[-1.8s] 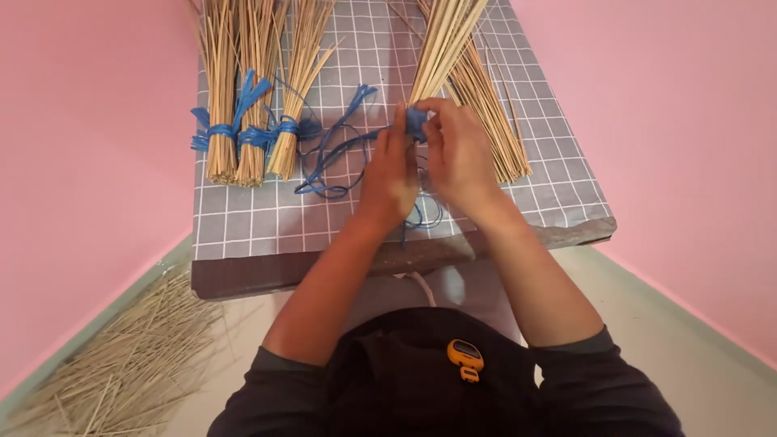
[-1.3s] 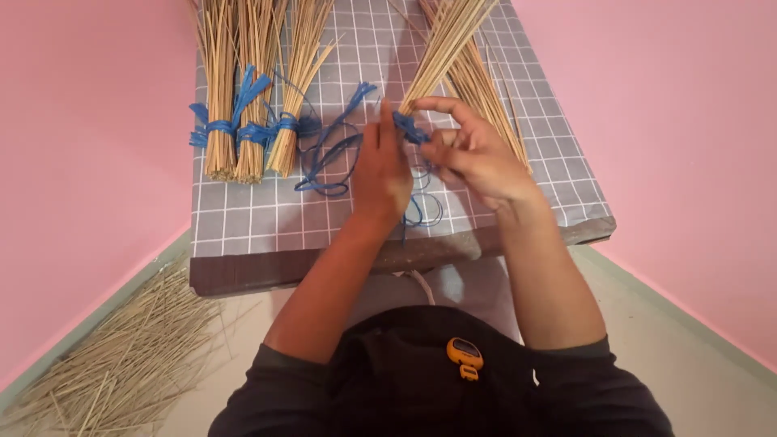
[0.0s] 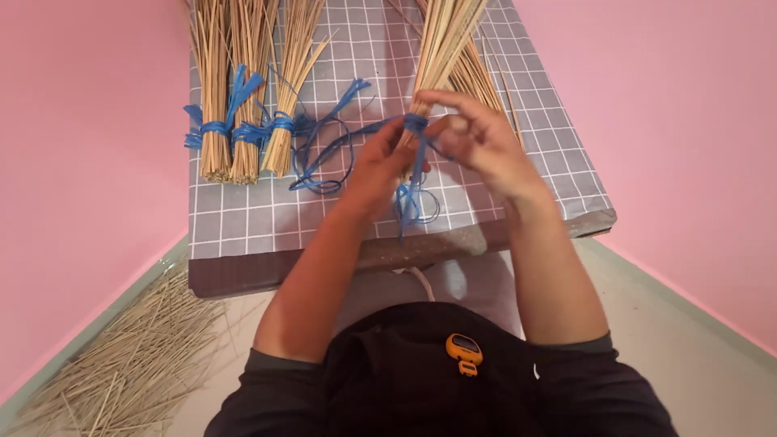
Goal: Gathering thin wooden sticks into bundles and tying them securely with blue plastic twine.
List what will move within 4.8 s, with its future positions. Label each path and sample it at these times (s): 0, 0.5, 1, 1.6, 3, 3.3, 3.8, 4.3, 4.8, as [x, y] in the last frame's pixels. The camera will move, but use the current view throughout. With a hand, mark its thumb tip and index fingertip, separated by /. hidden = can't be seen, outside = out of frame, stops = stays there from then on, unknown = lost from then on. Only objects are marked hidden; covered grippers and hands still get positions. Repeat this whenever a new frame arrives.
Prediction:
bundle of thin wooden sticks: [435, 67] [381, 60] [403, 60] [495, 62] [471, 62] [471, 70] [470, 70] [450, 66] [534, 51]
blue plastic twine: [416, 126] [384, 124] [390, 129] [446, 116] [410, 133] [403, 139] [394, 147] stops
left hand: [415, 143]/[417, 118] [379, 120]/[389, 113] [391, 121]/[399, 111] [348, 112]/[344, 105] [418, 147]/[396, 113] [412, 158]/[409, 117] [416, 153]/[408, 141] [404, 168]/[406, 154] [417, 147]/[403, 144]
right hand: [440, 137]/[425, 93] [469, 139]/[445, 99] [436, 105]/[441, 73] [490, 60]/[484, 41] [433, 94]/[437, 76] [446, 84]/[449, 73] [447, 78]/[450, 63] [383, 134]/[396, 79] [503, 65]/[516, 35]

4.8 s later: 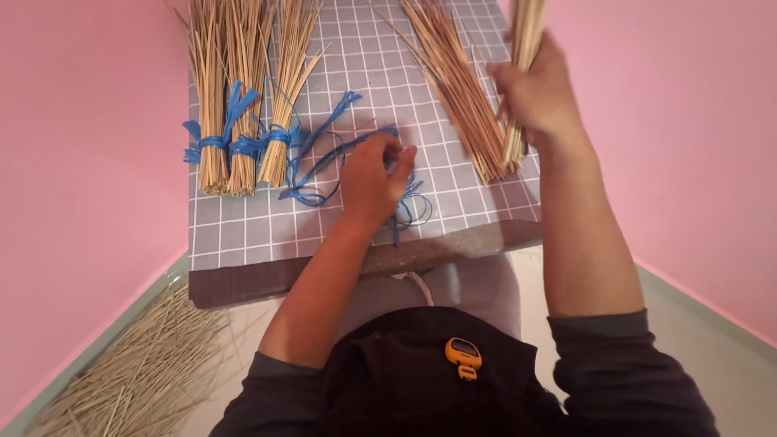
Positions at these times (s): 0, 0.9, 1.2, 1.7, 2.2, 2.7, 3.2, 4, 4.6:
bundle of thin wooden sticks: [287, 81] [287, 81] [287, 81] [287, 81] [285, 75] [276, 43] [289, 21] [391, 85] [452, 81]
pile of loose wooden sticks: [461, 87] [466, 82] [474, 87] [479, 75] [487, 90] stops
blue plastic twine: [395, 160] [406, 149] [413, 144] [416, 141] [422, 150] [422, 150] [422, 150] [422, 150] hidden
blue plastic twine: [278, 136] [278, 136] [278, 136] [278, 136] [280, 135] [263, 90] [319, 94] [381, 133] [419, 142]
left hand: [413, 153]/[399, 152] [402, 151]/[394, 137] [398, 147]/[392, 135] [397, 143]/[388, 130] [280, 146]/[253, 132] [253, 108]/[236, 66] [346, 103]/[322, 72] [304, 121]/[398, 124] [366, 129]/[397, 129]
right hand: [495, 70]/[506, 40] [449, 122]/[491, 95] [477, 137]/[490, 110] [472, 115]/[495, 96] [491, 125]/[492, 96] [501, 115]/[516, 91] [496, 132]/[511, 104] [507, 96]/[511, 85] [435, 96]/[439, 52]

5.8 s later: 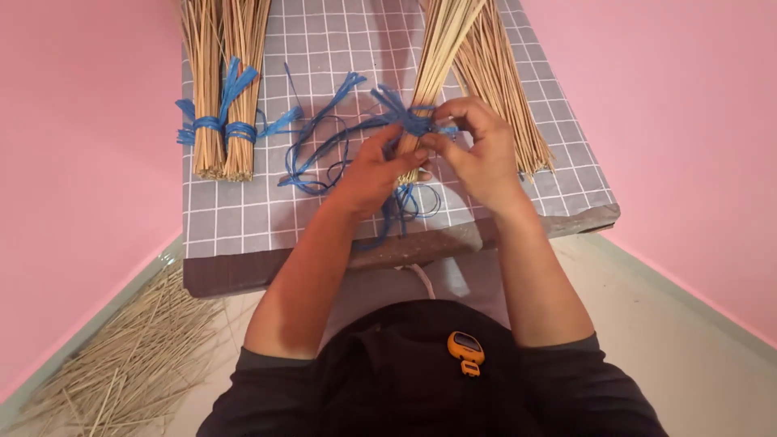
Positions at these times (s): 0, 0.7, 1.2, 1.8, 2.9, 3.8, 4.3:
bundle of thin wooden sticks: [435, 67] [439, 61] [440, 65] [450, 64] [435, 54] [478, 63] [472, 76]
blue plastic twine: [418, 123] [423, 120] [424, 124] [424, 122] [416, 116] [411, 129] [425, 144]
left hand: [425, 150]/[423, 127] [442, 157]/[436, 137] [435, 155]/[433, 138] [441, 167]/[436, 128] [430, 157]/[410, 117] [414, 155]/[406, 121] [409, 146]/[440, 152]
right hand: [418, 140]/[433, 120] [438, 135]/[434, 133] [438, 142]/[437, 138] [434, 141]/[433, 128] [425, 131]/[427, 126] [420, 134]/[425, 65] [455, 115]/[434, 80]

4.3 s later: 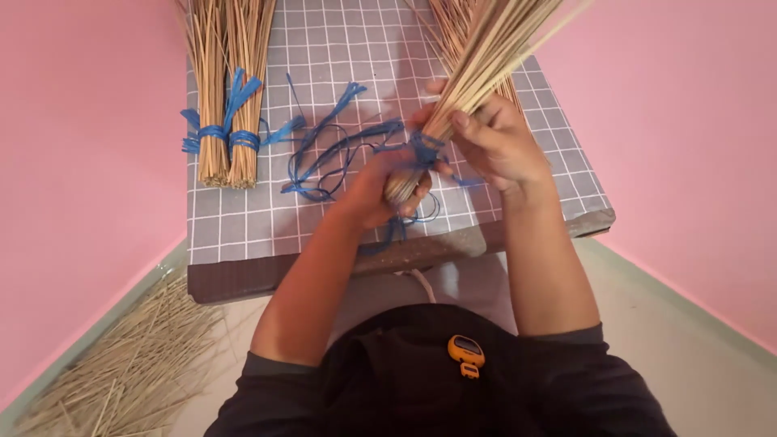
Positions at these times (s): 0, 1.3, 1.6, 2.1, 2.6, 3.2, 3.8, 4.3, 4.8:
bundle of thin wooden sticks: [471, 83] [452, 76] [475, 76] [524, 73] [476, 79] [476, 83] [503, 85] [539, 84] [575, 58]
blue plastic twine: [425, 148] [415, 152] [412, 136] [451, 119] [403, 156] [396, 166] [401, 161] [424, 158] [413, 141]
left hand: [409, 151]/[439, 157] [420, 179]/[427, 149] [409, 166]/[412, 119] [321, 136]/[306, 95] [417, 171]/[424, 141] [425, 178]/[416, 164] [420, 179]/[423, 158] [450, 191]/[427, 119] [413, 157]/[402, 152]
right hand: [455, 121]/[434, 87] [423, 126]/[423, 109] [429, 108]/[439, 100] [482, 86]/[491, 79] [416, 132]/[425, 120] [401, 146]/[408, 126] [445, 96]/[450, 78] [489, 77]/[501, 66] [554, 34]/outside

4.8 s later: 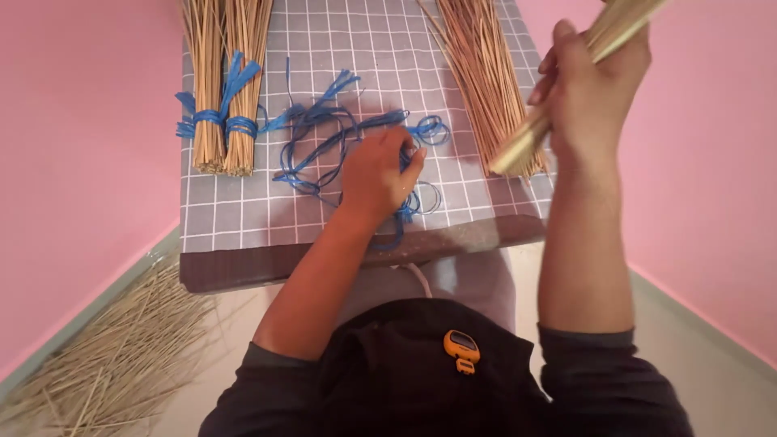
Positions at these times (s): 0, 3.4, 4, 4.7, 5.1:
left hand: [419, 152]/[408, 147] [637, 379]/outside [266, 170]/[257, 158] [194, 100]/[171, 75] [220, 123]/[199, 122]
right hand: [568, 29]/outside [464, 119]/[513, 68] [459, 138]/[489, 100] [505, 125]/[513, 110] [510, 129]/[520, 110]

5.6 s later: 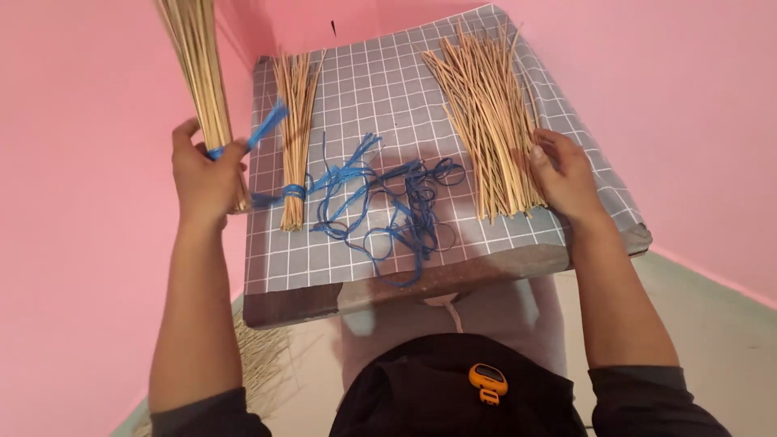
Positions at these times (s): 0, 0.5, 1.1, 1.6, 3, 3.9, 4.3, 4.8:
bundle of thin wooden sticks: [206, 85] [376, 102] [367, 123] [353, 122] [373, 130] [377, 133] [371, 133] [368, 135]
left hand: [239, 145]/[197, 125] [388, 157]/[389, 149] [403, 148]/[424, 139] [412, 155]/[409, 147] [419, 156]/[416, 162] [433, 157]/[414, 163] [428, 154]/[409, 150] [424, 150]/[405, 149]
right hand: [533, 151]/[535, 135] [553, 143]/[550, 133] [450, 180]/[433, 160] [426, 196]/[433, 169] [439, 187]/[439, 184] [430, 185]/[427, 184] [426, 192]/[426, 171] [412, 203]/[408, 201]

